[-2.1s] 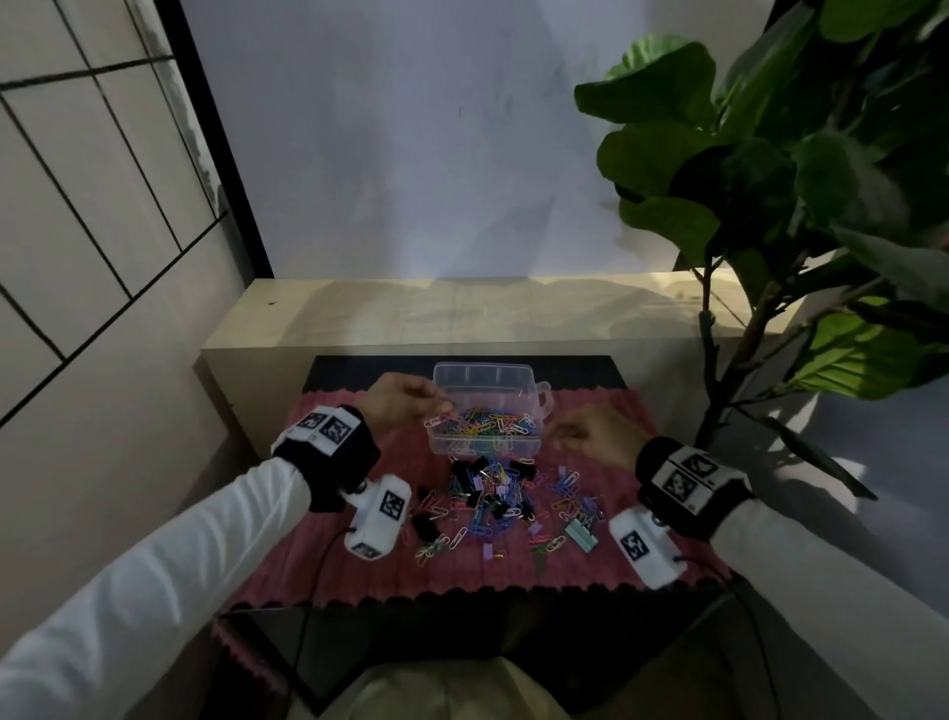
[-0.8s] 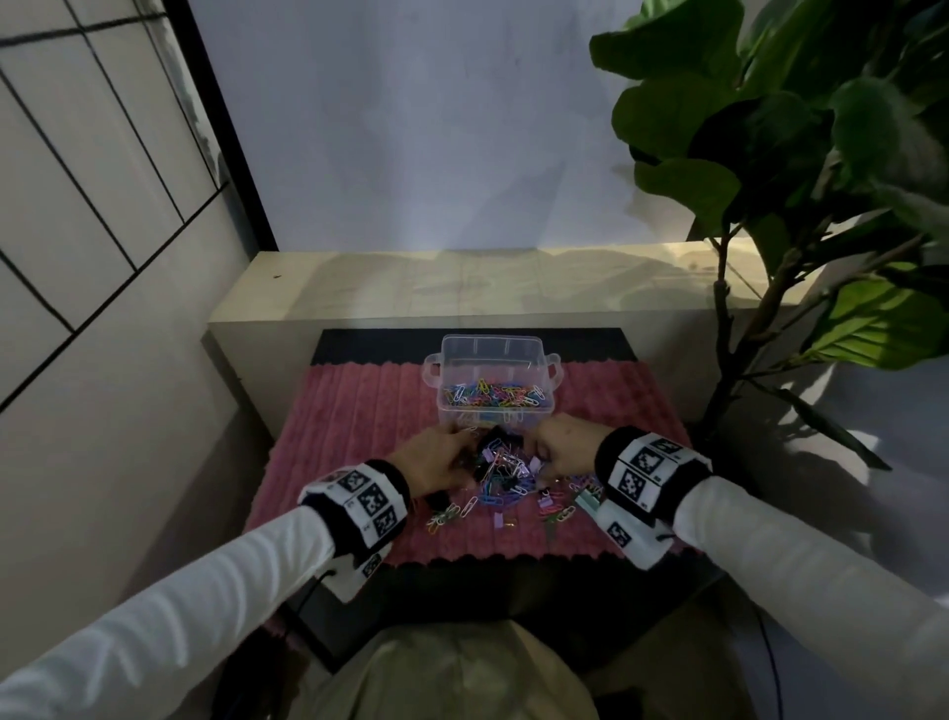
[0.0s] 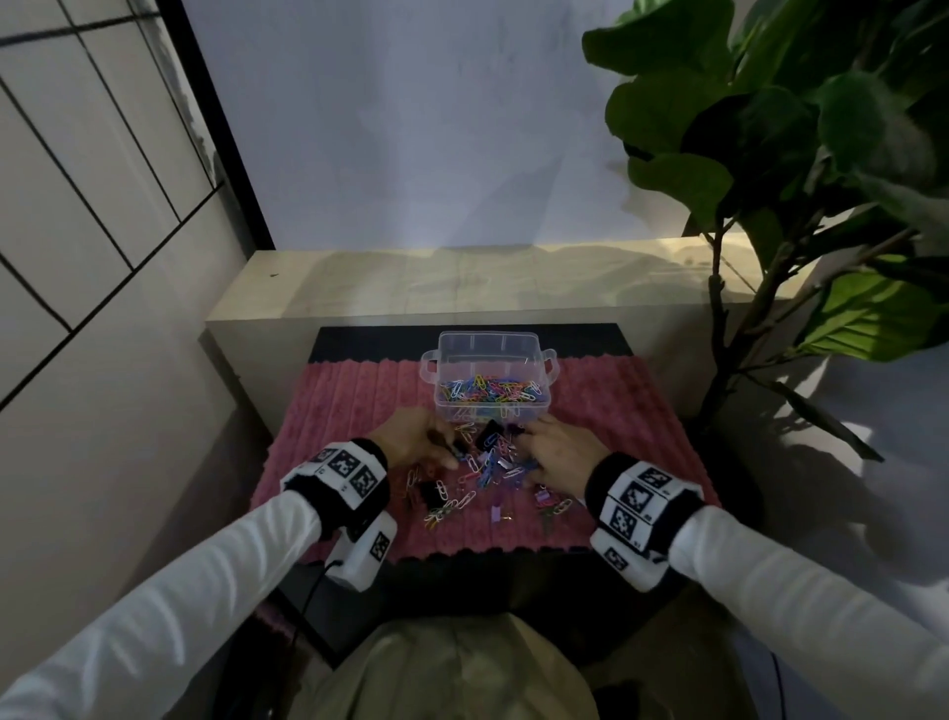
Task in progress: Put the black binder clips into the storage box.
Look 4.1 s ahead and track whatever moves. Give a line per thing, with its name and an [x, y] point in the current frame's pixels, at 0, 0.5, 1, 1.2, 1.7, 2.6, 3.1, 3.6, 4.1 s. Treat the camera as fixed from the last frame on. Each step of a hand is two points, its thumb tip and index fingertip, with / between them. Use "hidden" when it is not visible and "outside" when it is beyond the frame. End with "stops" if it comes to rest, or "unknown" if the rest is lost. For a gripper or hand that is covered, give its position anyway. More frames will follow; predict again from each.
black binder clip: [437, 439] [446, 401] [471, 387] hidden hidden hidden hidden hidden hidden
white paper clip: hidden hidden hidden hidden hidden hidden hidden [419, 488] [386, 450]
small purple binder clip: hidden hidden hidden hidden hidden [510, 354] [505, 378] stops
left hand: [457, 466]/[452, 457] [445, 425]/[455, 409] [471, 412]/[465, 411] [485, 441]/[483, 436] [464, 366]/[466, 362] [391, 419]/[403, 424] [449, 530]/[423, 466] [408, 487]/[409, 483] [385, 456]/[386, 448]
right hand: [521, 474]/[520, 446] [516, 486]/[504, 453] [530, 465]/[529, 458] [536, 458]/[533, 453] [545, 450]/[545, 449] [508, 356]/[506, 352] [514, 367]/[498, 365] [473, 459]/[460, 451] [493, 472]/[492, 461]

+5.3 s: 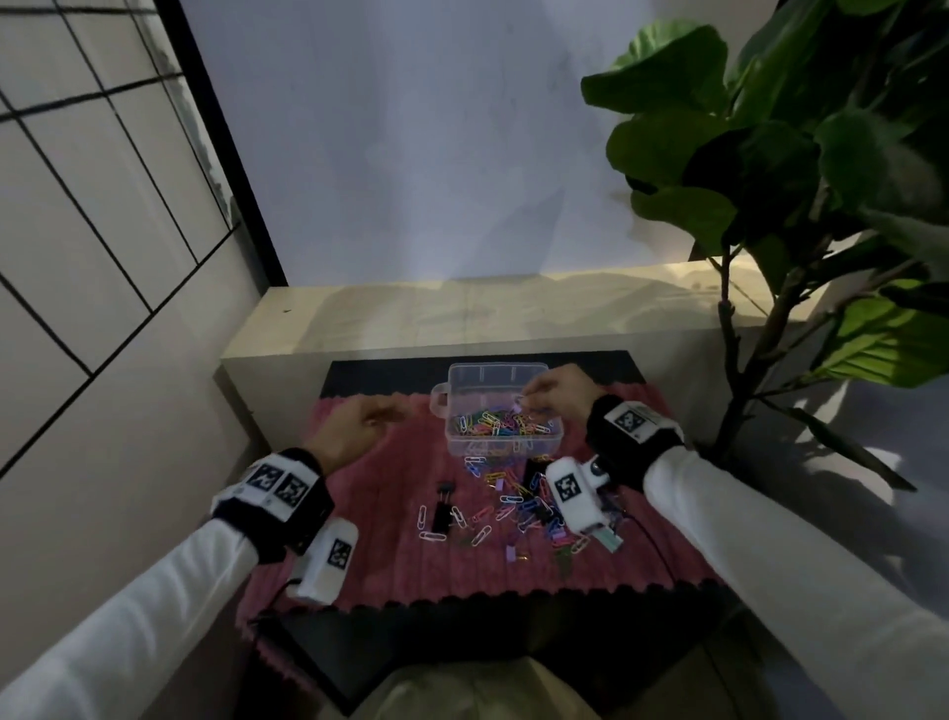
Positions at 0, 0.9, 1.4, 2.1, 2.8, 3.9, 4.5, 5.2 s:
left hand: [382, 425]/[417, 416] [386, 499]/[407, 495] [415, 508]/[426, 502] [430, 497]/[449, 494] [411, 507]/[425, 503] [431, 504]/[448, 502] [506, 532]/[514, 496] [494, 503]/[491, 485]
right hand: [522, 405]/[522, 401] [528, 410]/[518, 407] [531, 413]/[537, 411] [536, 423]/[537, 428] [507, 443]/[482, 413] [549, 418]/[536, 423] [557, 571]/[559, 525] [581, 514]/[571, 495]

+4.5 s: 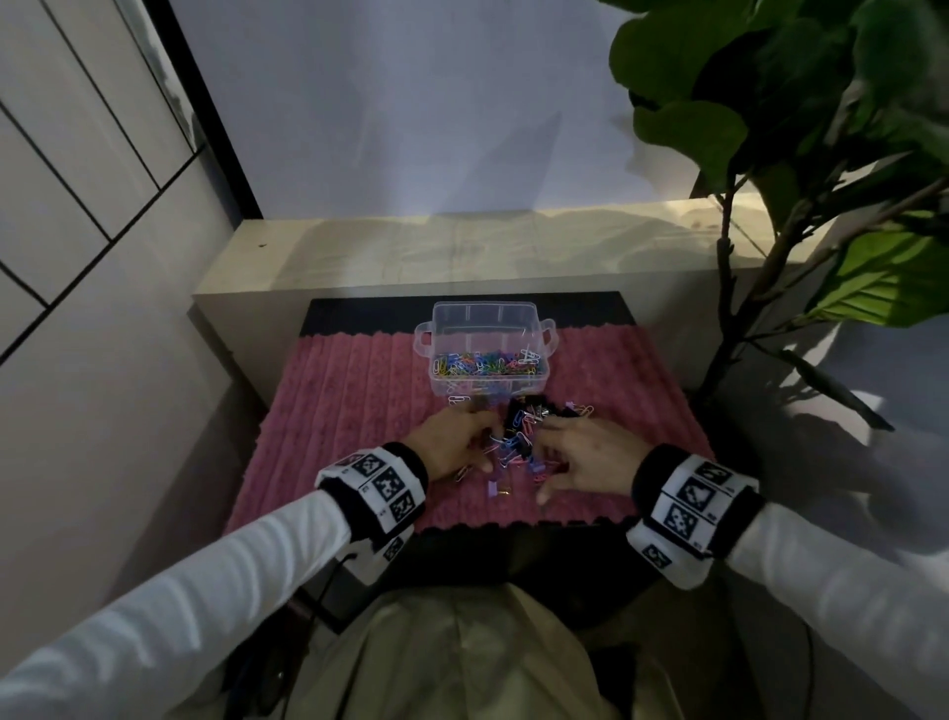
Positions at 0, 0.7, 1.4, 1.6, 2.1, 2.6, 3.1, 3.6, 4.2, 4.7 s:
white paper clip: hidden [481, 429] [442, 367] [461, 341] hidden hidden hidden hidden hidden hidden
white paper clip: hidden hidden hidden hidden hidden [418, 472] [389, 472] [419, 449] hidden hidden
left hand: [489, 467]/[497, 433] [477, 439]/[474, 422] [440, 378]/[443, 376] [455, 350]/[455, 345] [484, 352]/[493, 339] [412, 461]/[410, 443] [408, 472]/[408, 459] [429, 448]/[430, 445] [457, 442]/[472, 439] [449, 484]/[467, 482]
right hand: [537, 503]/[541, 460] [564, 450]/[554, 432] [513, 317]/[518, 325] [548, 389]/[540, 390] [553, 481]/[543, 462] [562, 474]/[543, 471] [555, 423]/[547, 420] [549, 465]/[544, 469] [552, 450]/[553, 448] [529, 327]/[531, 320]

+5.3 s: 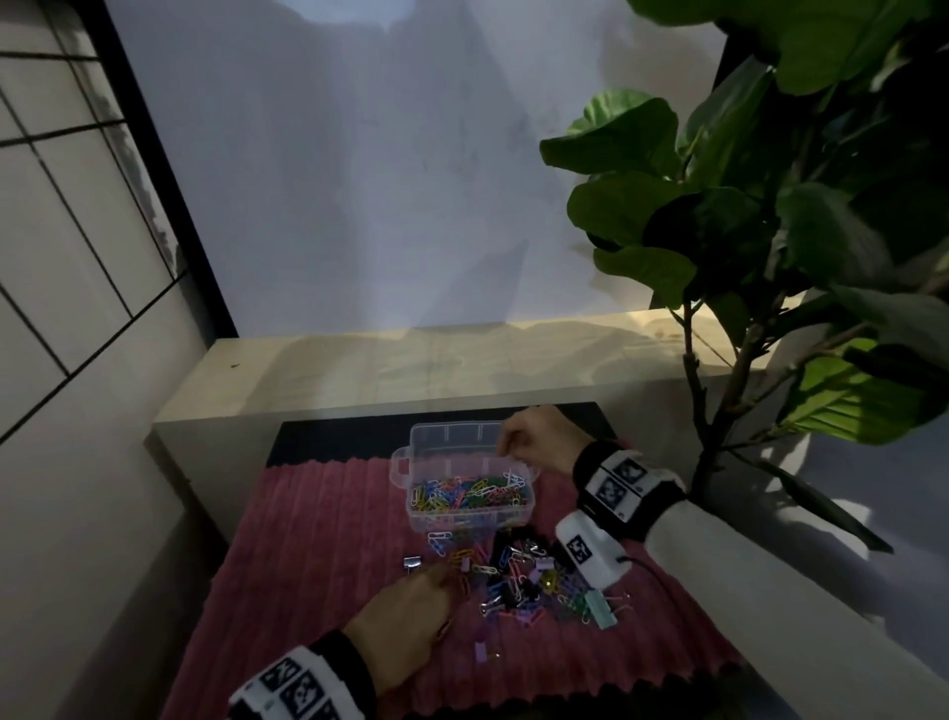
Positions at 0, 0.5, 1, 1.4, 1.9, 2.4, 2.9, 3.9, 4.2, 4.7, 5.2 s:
pile of colored paper clips: [517, 576] [517, 576] [517, 576] [517, 576] [517, 576] [517, 576] [509, 587] [509, 633] stops
blue paper clip: hidden hidden hidden [568, 536] [506, 465] hidden hidden hidden hidden hidden hidden
left hand: [426, 642]/[455, 610] [420, 559]/[430, 560] [445, 489]/[450, 485] [416, 485]/[443, 478] [418, 585]/[433, 571] [428, 543]/[462, 522] [454, 564]/[461, 559] [412, 529]/[427, 512] [412, 519]/[422, 516] [456, 581]/[447, 529] [497, 653]/[517, 584]
right hand: [510, 451]/[503, 454] [568, 578]/[558, 566] [555, 573]/[550, 569] [563, 528]/[561, 522] [500, 449]/[496, 452] [528, 500]/[507, 513] [562, 618]/[561, 557] [511, 468]/[510, 461] [489, 467]/[485, 462] [594, 507]/[581, 510] [563, 575]/[536, 522]

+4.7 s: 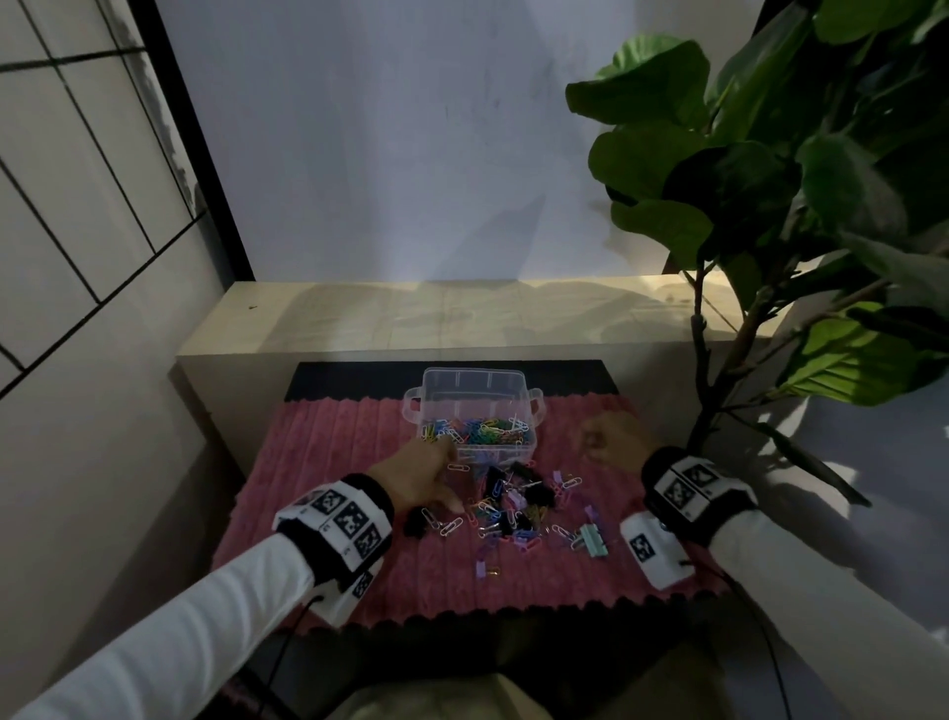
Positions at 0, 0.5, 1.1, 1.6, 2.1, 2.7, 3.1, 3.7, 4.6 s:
left hand: [460, 507]/[454, 463] [495, 570]/[516, 515] [480, 542]/[490, 513] [462, 489]/[463, 470] [502, 554]/[509, 532] [468, 500]/[479, 475] [456, 506]/[466, 499] [439, 439]/[443, 436] [480, 489]/[504, 471]
right hand: [592, 452]/[580, 454] [559, 511]/[536, 463] [574, 492]/[575, 488] [526, 520]/[510, 519] [535, 534]/[524, 529] [562, 494]/[550, 484] [538, 441]/[530, 436] [538, 404]/[521, 409] [520, 510]/[504, 469]

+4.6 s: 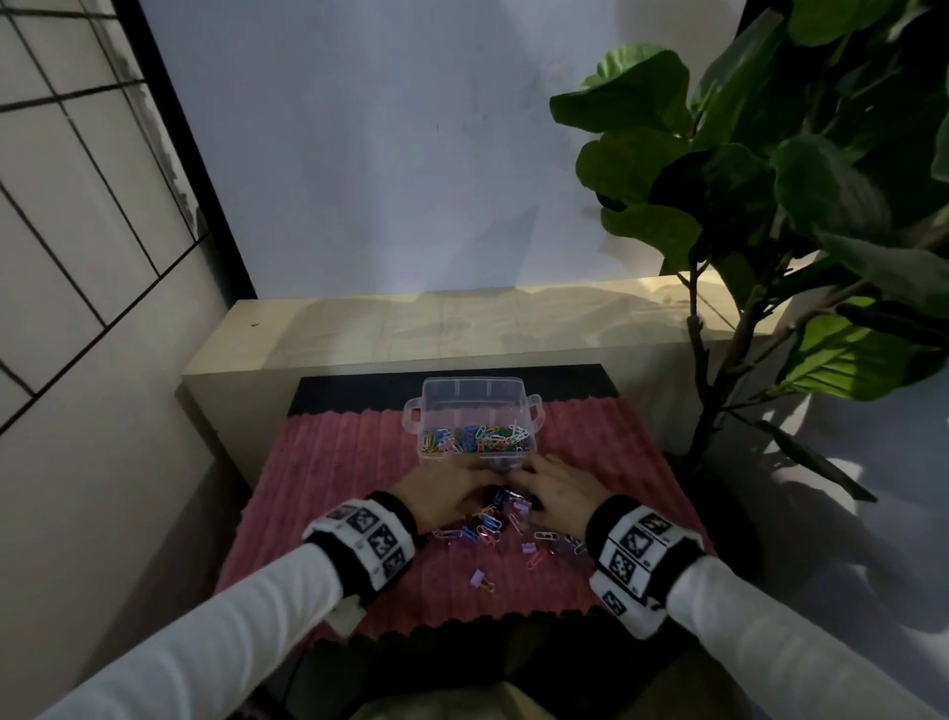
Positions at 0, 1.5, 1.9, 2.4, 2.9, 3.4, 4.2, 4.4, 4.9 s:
small bunch of paper clips: hidden hidden [486, 495] [461, 461] hidden hidden hidden hidden hidden
pale pink paper clip: hidden hidden hidden [518, 503] [535, 447] [502, 410] hidden hidden hidden
left hand: [481, 497]/[505, 479] [497, 525]/[492, 511] [482, 501]/[482, 493] [459, 463]/[460, 462] [463, 413]/[462, 413] [403, 486]/[422, 485] [435, 541]/[438, 524] [434, 545]/[438, 524] [448, 524]/[446, 521]
right hand: [522, 517]/[505, 476] [541, 489]/[541, 481] [521, 495]/[510, 495] [518, 519]/[514, 506] [532, 456]/[534, 449] [501, 402]/[494, 407] [571, 518]/[555, 519] [547, 552]/[520, 536] [519, 522]/[519, 518]

